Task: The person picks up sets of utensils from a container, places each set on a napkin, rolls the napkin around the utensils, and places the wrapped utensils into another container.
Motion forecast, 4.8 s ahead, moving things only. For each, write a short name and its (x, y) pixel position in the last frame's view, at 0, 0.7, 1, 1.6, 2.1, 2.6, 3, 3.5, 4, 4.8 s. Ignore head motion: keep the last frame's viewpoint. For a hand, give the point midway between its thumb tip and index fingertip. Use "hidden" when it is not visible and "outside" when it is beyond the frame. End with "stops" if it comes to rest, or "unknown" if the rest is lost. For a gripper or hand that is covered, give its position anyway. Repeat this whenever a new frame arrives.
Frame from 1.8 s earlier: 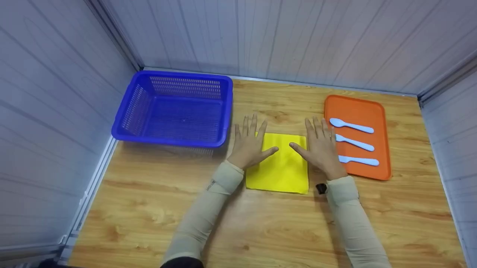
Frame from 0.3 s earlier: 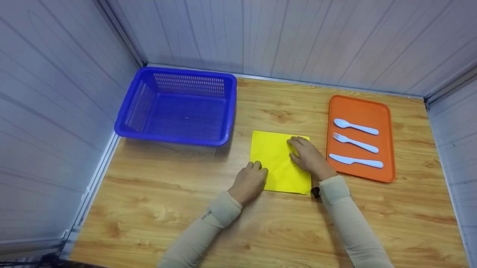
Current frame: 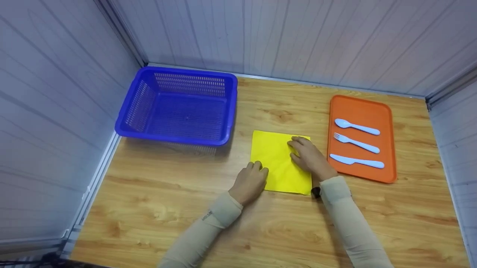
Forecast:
yellow napkin: (281, 162) (280, 161) (279, 158) (277, 154) stops
left hand: (260, 174) (255, 168) (252, 164) (254, 155) (254, 149) (254, 149) (254, 149) (259, 146) (287, 154) (331, 172)
right hand: (287, 147) (288, 147) (291, 147) (291, 149) (291, 150) (291, 151) (291, 151) (295, 147) (326, 148) (357, 159)

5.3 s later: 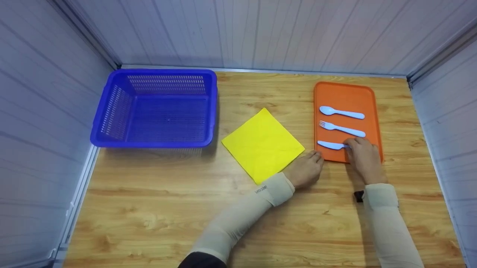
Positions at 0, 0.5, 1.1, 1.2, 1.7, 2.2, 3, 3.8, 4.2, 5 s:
white plastic knife: (344, 146) (344, 144) (331, 136) (328, 135) (307, 128) (291, 125) (274, 122) (260, 125) stops
left hand: (318, 161) (317, 162) (281, 156) (275, 153) (247, 150) (245, 154) stops
right hand: (343, 145) (345, 143) (332, 137) (327, 136) (306, 130) (289, 127) (272, 123) (258, 126) stops

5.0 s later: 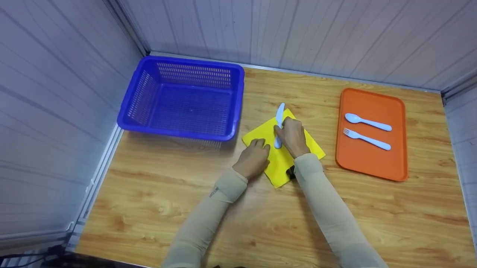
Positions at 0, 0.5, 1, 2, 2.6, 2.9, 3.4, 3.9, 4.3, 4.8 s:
left hand: (265, 152) (265, 152) (265, 148) (291, 152) (318, 161) (332, 162) (336, 163) stops
right hand: (276, 127) (277, 127) (280, 123) (327, 126) (352, 131) (361, 134) (365, 136) (363, 137) stops

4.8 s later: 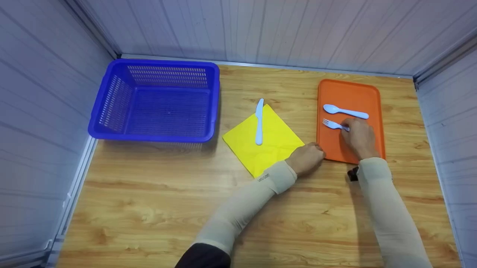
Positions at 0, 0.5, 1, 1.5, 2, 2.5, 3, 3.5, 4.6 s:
white plastic fork: (347, 129) (344, 128) (335, 125) (324, 124) (313, 123) (300, 120) (284, 119) (271, 120) (265, 120)
left hand: (318, 156) (319, 156) (300, 154) (273, 147) (249, 142) (244, 147) stops
right hand: (340, 127) (338, 126) (332, 125) (321, 121) (310, 119) (297, 116) (282, 114) (269, 116) (265, 114)

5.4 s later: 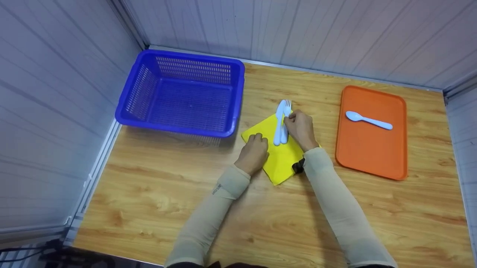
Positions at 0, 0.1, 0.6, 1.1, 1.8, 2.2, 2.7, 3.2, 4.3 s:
white plastic spoon: (369, 121) (369, 121) (369, 121) (369, 121) (369, 121) (370, 119) (370, 120) (370, 119) (344, 114)
left hand: (263, 146) (263, 146) (270, 143) (292, 144) (322, 154) (333, 161) (337, 164) (337, 164) (284, 142)
right hand: (285, 117) (285, 117) (293, 114) (313, 114) (349, 117) (362, 117) (362, 119) (362, 117) (340, 111)

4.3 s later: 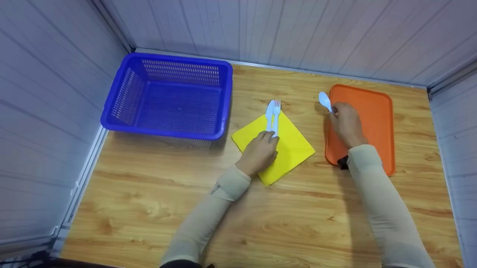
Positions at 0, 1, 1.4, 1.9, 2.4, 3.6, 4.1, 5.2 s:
white plastic spoon: (332, 112) (301, 116) (290, 119) (284, 121) stops
left hand: (274, 143) (252, 145) (252, 145) (252, 145) (252, 145) (254, 153) (254, 162) (256, 167)
right hand: (328, 110) (298, 111) (288, 116) (281, 118) (281, 116) (285, 136) (290, 151) (288, 164)

